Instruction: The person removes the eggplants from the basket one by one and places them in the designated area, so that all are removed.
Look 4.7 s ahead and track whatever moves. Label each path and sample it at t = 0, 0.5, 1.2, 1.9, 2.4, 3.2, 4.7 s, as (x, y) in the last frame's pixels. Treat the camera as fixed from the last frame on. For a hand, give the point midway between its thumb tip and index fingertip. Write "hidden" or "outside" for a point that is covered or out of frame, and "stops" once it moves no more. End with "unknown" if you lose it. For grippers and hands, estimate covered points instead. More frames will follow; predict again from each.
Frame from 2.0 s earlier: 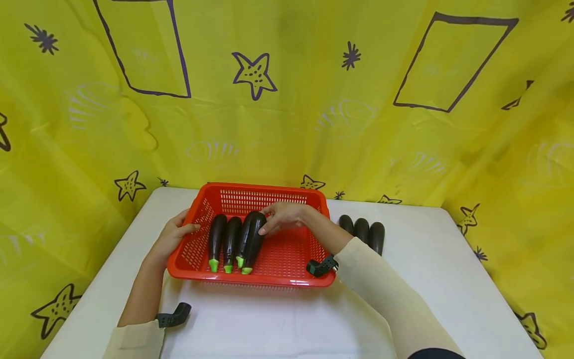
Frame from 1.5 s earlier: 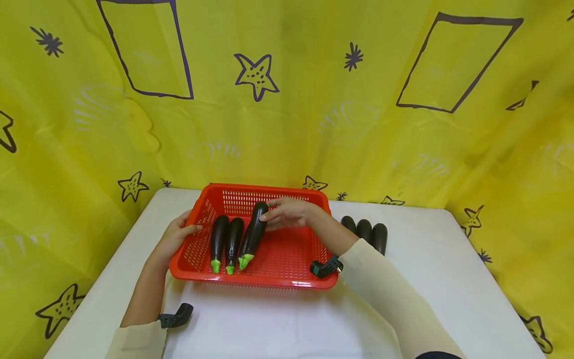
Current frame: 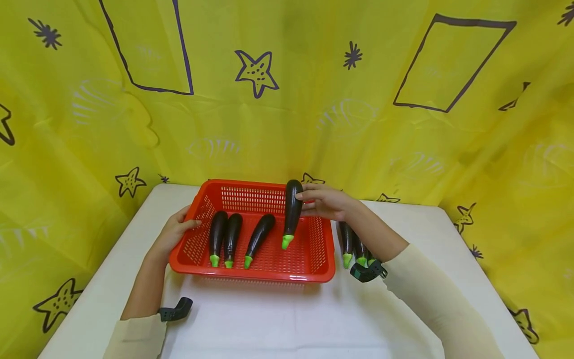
dark purple eggplant with green stem: (292, 211) (324, 209) (366, 222) (385, 235) (396, 237) (395, 242) (392, 242)
right hand: (300, 196) (328, 196) (370, 211) (391, 220) (402, 226) stops

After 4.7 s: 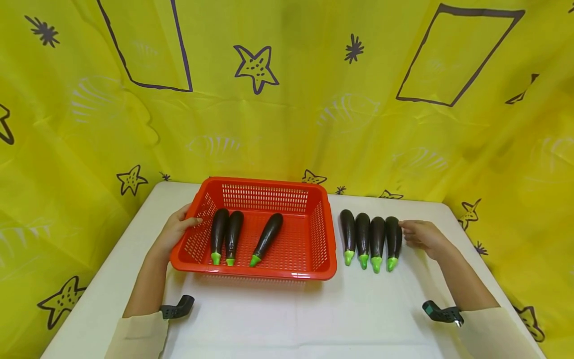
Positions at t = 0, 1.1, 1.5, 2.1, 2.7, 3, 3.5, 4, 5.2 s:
dark purple eggplant with green stem: (394, 241) (381, 237) stops
right hand: (406, 226) (389, 202) (373, 198) (339, 191) (312, 188) (301, 191) (290, 197) (286, 208) (268, 219)

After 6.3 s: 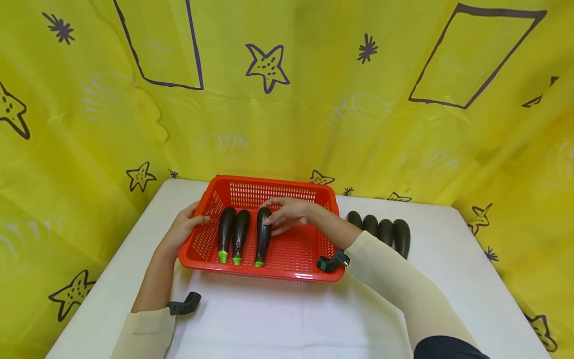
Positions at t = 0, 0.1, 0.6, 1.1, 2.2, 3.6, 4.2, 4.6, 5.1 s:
dark purple eggplant with green stem: (263, 235) (263, 235) (264, 234) (267, 228) (298, 217) (348, 221) (371, 232) (386, 237) (409, 238)
right hand: (266, 216) (266, 216) (266, 215) (270, 206) (305, 195) (354, 198) (376, 206) (395, 213) (420, 217)

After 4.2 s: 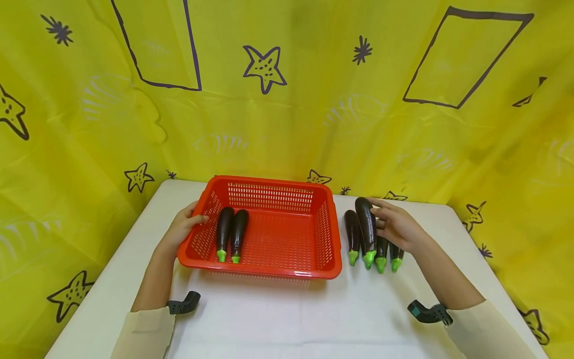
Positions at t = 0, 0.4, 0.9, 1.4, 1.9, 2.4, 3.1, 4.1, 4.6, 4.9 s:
dark purple eggplant with green stem: (367, 229) (383, 233) (405, 236) (421, 240) (415, 240) stops
right hand: (372, 204) (390, 211) (415, 215) (426, 223) (422, 226) (423, 226) (430, 223) (399, 205) (372, 203) (353, 198)

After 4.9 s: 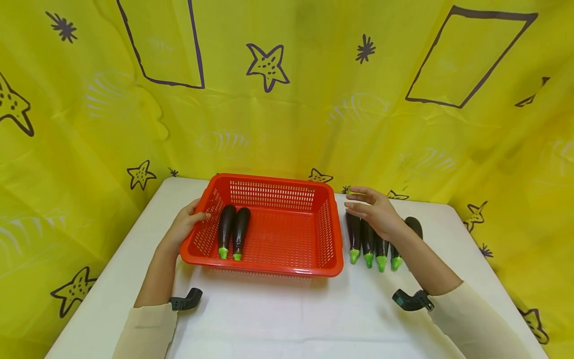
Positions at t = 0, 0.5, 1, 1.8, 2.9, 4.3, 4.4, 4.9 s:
right hand: (355, 197) (332, 189) (307, 186) (283, 182) (265, 195) (253, 213) stops

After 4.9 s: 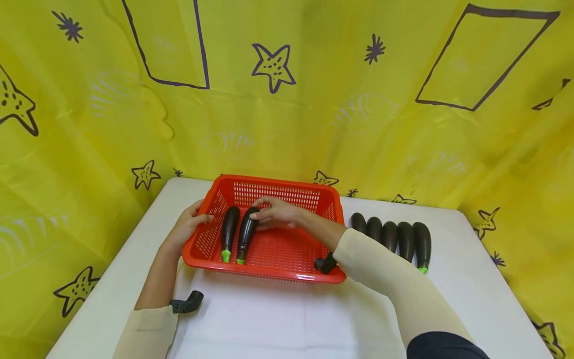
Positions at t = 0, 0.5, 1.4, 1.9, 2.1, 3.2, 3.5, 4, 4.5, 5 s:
dark purple eggplant with green stem: (247, 233) (245, 232) (249, 223) (255, 220) (255, 219) (273, 212) (289, 210) (308, 211) (327, 212) (347, 219)
right hand: (257, 213) (255, 215) (254, 202) (261, 198) (261, 197) (279, 190) (294, 188) (313, 188) (333, 188) (354, 196)

